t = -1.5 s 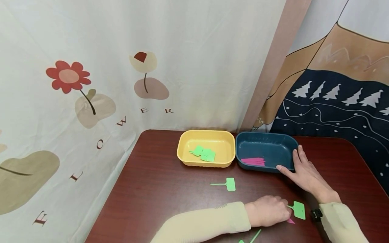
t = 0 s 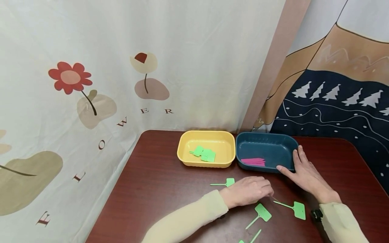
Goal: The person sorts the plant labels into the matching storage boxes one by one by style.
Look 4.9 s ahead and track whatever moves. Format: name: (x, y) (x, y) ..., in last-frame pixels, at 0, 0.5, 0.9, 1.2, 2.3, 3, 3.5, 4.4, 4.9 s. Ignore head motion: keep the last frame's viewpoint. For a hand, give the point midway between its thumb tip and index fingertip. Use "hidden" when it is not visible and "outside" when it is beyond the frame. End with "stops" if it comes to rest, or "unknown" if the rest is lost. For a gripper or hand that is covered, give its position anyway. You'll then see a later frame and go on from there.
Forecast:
pink plant label: (274, 198) (265, 179) (262, 168) (261, 161) (259, 159) (258, 160) hidden hidden hidden
left hand: (266, 196) (256, 178) (253, 167) (253, 161) (252, 157) (252, 158) (252, 153) (216, 155) (193, 152)

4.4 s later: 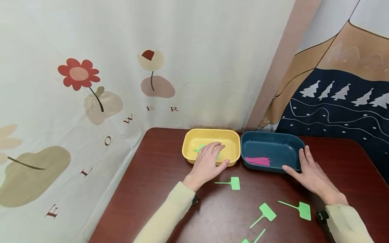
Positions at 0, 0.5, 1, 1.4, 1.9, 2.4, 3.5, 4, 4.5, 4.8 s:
green T-shaped plant label: (301, 209) (301, 209) (301, 209) (301, 209) (301, 209) (288, 204) (279, 194) (258, 176) (228, 164) (219, 157)
left hand: (221, 154) (198, 150) (184, 147) stops
right hand: (289, 157) (290, 159) (296, 161) (296, 166) (282, 185) (282, 204) (276, 197) (252, 179) (222, 166) (213, 159)

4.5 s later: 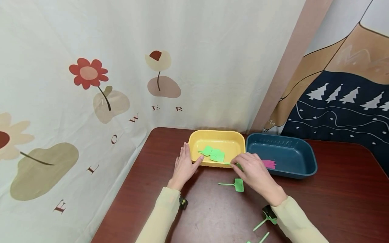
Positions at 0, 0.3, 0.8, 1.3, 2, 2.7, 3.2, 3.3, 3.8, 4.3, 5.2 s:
green T-shaped plant label: (233, 165) (224, 158) (219, 156) (217, 157) (224, 159) stops
green T-shaped plant label: (266, 217) (266, 217) (266, 217) (266, 217) (266, 217) (266, 217) (266, 217) (266, 217) (266, 217) (270, 229) (265, 221)
green T-shaped plant label: (261, 242) (261, 242) (261, 242) (261, 242) (261, 242) (261, 242) (261, 242) (261, 242) (261, 242) (254, 242) (248, 227)
right hand: (227, 167) (217, 160) (215, 154) (215, 156) (220, 155) (235, 182) (248, 207) (250, 213) (252, 235) (253, 231) (255, 219)

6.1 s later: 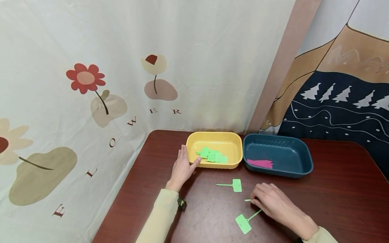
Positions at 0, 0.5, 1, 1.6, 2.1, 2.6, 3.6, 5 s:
green T-shaped plant label: (250, 200) (241, 183) (226, 163) (218, 155) (215, 155) (214, 156) hidden hidden
right hand: (247, 202) (236, 185) (220, 167) (213, 156) (209, 155) (208, 155) (219, 170) (245, 214)

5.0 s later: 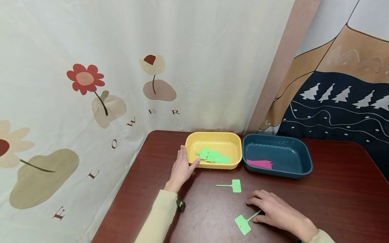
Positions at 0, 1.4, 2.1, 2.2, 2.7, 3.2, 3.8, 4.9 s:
green T-shaped plant label: (246, 222) (244, 206) (243, 206) (244, 205) (241, 201) (230, 185) (216, 159) (212, 156)
right hand: (244, 215) (250, 208) (256, 207) (256, 207) (253, 203) (243, 188) (228, 164) (222, 156)

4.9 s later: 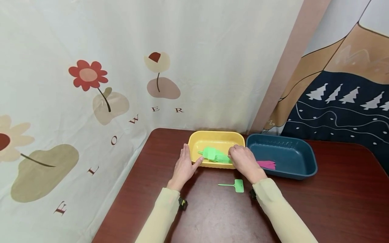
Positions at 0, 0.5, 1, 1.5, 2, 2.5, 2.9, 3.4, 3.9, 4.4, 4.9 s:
right hand: (225, 156) (219, 158) (227, 166) (237, 168) unknown

